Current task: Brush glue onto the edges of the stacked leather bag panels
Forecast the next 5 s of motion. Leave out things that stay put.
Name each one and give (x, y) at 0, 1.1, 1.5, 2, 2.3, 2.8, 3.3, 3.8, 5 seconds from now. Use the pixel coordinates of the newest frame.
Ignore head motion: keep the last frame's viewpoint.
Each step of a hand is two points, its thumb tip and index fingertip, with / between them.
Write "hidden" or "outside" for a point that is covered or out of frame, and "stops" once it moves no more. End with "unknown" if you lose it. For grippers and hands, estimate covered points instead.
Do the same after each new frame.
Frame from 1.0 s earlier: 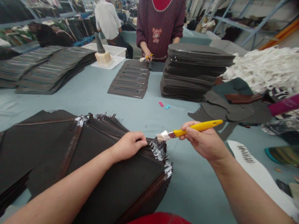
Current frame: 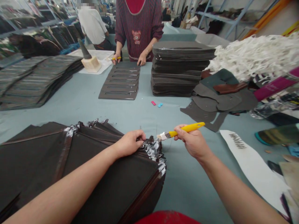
yellow-handled glue brush: (180, 131) (182, 139) (186, 141) (180, 140) (182, 146) (185, 141) (170, 147) (177, 143) (174, 146)
left hand: (141, 143)/(146, 141) (144, 151)/(147, 150) (145, 151)/(148, 148) (143, 150)/(144, 152) (143, 150)/(144, 153) (144, 153)/(142, 157) (145, 153)/(144, 159) (145, 153)/(143, 158) (145, 148)/(145, 150)
right hand: (176, 129)/(174, 132) (177, 138)/(175, 141) (176, 141)/(174, 145) (175, 140)/(174, 143) (175, 148)/(172, 148) (177, 141)/(175, 143) (167, 147)/(165, 150) (172, 143)/(170, 146) (170, 144)/(169, 148)

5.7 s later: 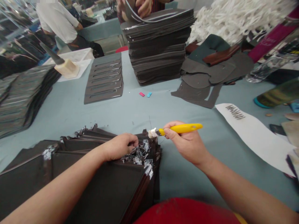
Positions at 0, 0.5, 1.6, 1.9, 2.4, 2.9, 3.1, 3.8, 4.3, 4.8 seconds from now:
yellow-handled glue brush: (175, 130) (168, 135) (163, 134) (170, 129) (170, 138) (164, 132) (171, 127) (166, 131) (179, 132) (183, 145)
left hand: (132, 149)/(137, 150) (135, 147)/(133, 148) (138, 144)/(141, 143) (140, 144)/(140, 147) (143, 140)/(139, 145) (141, 144)/(142, 141) (142, 144)/(143, 141) (143, 143)/(140, 145) (142, 146)/(145, 147) (141, 147)/(145, 147)
right hand: (166, 130)/(164, 133) (162, 138)/(160, 138) (161, 135)/(160, 138) (165, 130)/(164, 133) (165, 139)/(163, 140) (161, 132)/(161, 136) (163, 129)/(163, 134) (162, 132)/(161, 135) (175, 134)/(173, 136) (179, 145)/(176, 147)

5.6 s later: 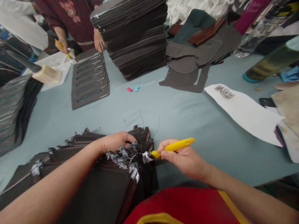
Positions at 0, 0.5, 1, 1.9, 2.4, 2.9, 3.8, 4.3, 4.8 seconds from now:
yellow-handled glue brush: (168, 149) (169, 148) (170, 136) (166, 138) (167, 144) (155, 123) (160, 122) (163, 119) (158, 124)
left hand: (134, 152)/(137, 153) (134, 149)/(136, 153) (135, 148)/(137, 151) (135, 147)/(138, 149) (135, 146)/(138, 150) (134, 143)/(137, 146) (136, 138)/(133, 139) (136, 138)/(137, 141) (132, 133)/(131, 135)
right hand: (162, 151)/(160, 153) (164, 148)/(161, 149) (164, 136)/(162, 139) (162, 139)/(161, 142) (162, 142)/(159, 144) (153, 123)/(152, 125) (158, 120)/(158, 123) (158, 121)/(156, 123) (154, 123)/(154, 128)

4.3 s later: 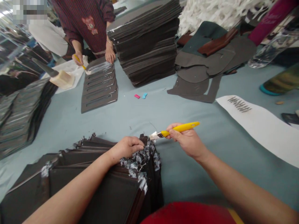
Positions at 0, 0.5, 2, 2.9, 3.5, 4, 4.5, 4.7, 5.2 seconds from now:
yellow-handled glue brush: (174, 131) (168, 135) (152, 130) (165, 131) (160, 136) (163, 132) (162, 136) (169, 121) (157, 130)
left hand: (143, 147)/(144, 150) (140, 142)/(138, 143) (135, 146)/(135, 148) (134, 141)/(135, 144) (142, 153)/(142, 143) (143, 149)/(137, 149) (143, 148)/(140, 152) (141, 146)/(140, 149) (141, 148)/(140, 142)
right hand: (169, 133)/(166, 135) (164, 134)/(163, 138) (147, 131)/(148, 132) (160, 131)/(160, 133) (158, 135)/(157, 138) (160, 132)/(159, 134) (159, 135)/(158, 136) (166, 123)/(164, 123) (154, 128)/(155, 130)

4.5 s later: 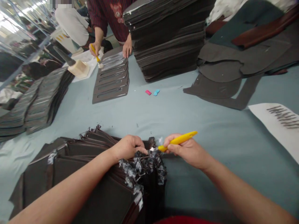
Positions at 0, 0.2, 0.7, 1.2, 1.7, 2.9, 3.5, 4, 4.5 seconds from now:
yellow-handled glue brush: (172, 143) (183, 127) (167, 134) (162, 130) (164, 130) (167, 134) (170, 134) (167, 134) (170, 137)
left hand: (148, 151)/(144, 155) (146, 148)/(144, 151) (146, 149)/(146, 142) (146, 149)/(146, 142) (147, 144)/(142, 144) (140, 154)/(145, 153) (141, 153)/(146, 145) (140, 148)/(143, 151) (142, 147)/(144, 151)
right hand: (170, 141)/(168, 142) (180, 128)/(177, 128) (163, 131)/(164, 133) (158, 131)/(158, 133) (159, 131)/(159, 133) (163, 135)/(162, 138) (162, 137)/(161, 140) (162, 136)/(162, 137) (164, 136)/(164, 137)

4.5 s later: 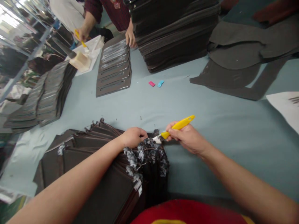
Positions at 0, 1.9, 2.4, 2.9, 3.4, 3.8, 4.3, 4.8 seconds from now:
yellow-handled glue brush: (173, 129) (153, 136) (177, 131) (194, 127) (180, 131) (163, 123) (169, 116) (165, 122)
right hand: (167, 128)/(167, 129) (141, 141)/(147, 139) unknown

